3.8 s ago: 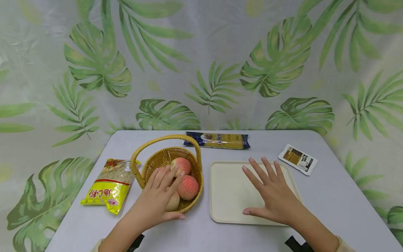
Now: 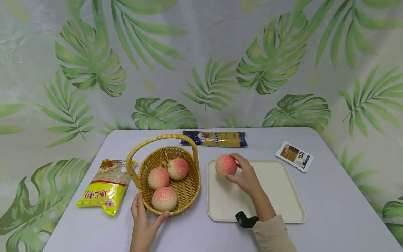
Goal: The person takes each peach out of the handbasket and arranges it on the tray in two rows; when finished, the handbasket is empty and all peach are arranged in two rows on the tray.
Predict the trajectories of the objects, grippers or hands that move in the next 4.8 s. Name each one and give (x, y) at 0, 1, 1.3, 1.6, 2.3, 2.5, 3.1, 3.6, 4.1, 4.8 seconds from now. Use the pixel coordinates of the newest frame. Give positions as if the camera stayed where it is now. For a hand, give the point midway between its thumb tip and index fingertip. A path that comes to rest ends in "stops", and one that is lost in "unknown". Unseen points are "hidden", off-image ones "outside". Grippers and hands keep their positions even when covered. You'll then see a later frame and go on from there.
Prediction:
pink and cream peach: (164, 199) (164, 199) (164, 199) (164, 199) (164, 199) (164, 199) (164, 199) (164, 199) (166, 195) (219, 162)
right hand: (229, 164) (232, 165) (228, 160) (208, 166) (177, 182) (174, 184) (169, 189) (166, 195) (169, 191) (222, 162)

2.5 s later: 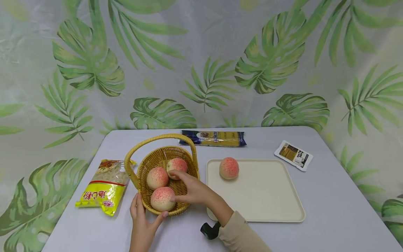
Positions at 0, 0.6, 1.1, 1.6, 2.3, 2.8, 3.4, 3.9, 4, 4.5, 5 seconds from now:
pink and cream peach: (163, 200) (163, 200) (163, 199) (164, 196) (217, 162) (254, 161) (256, 167) stops
right hand: (173, 184) (168, 189) (165, 195) (167, 191) (221, 162) (256, 159) (260, 164) (257, 155) (252, 155) (204, 166) (182, 169)

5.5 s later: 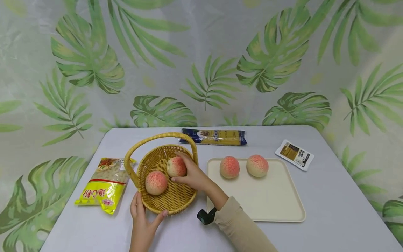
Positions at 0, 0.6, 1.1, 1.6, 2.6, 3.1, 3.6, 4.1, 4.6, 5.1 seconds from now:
pink and cream peach: (176, 167) (175, 168) (173, 169) (173, 168) (214, 175) (236, 190) (234, 194) stops
right hand: (177, 164) (175, 165) (173, 168) (173, 166) (216, 173) (236, 188) (234, 191) (232, 193) (232, 183) (195, 172)

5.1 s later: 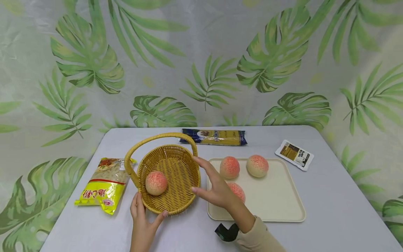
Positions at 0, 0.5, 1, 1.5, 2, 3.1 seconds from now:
right hand: (195, 172) (175, 171) (168, 173) (162, 175) (158, 181) (159, 176)

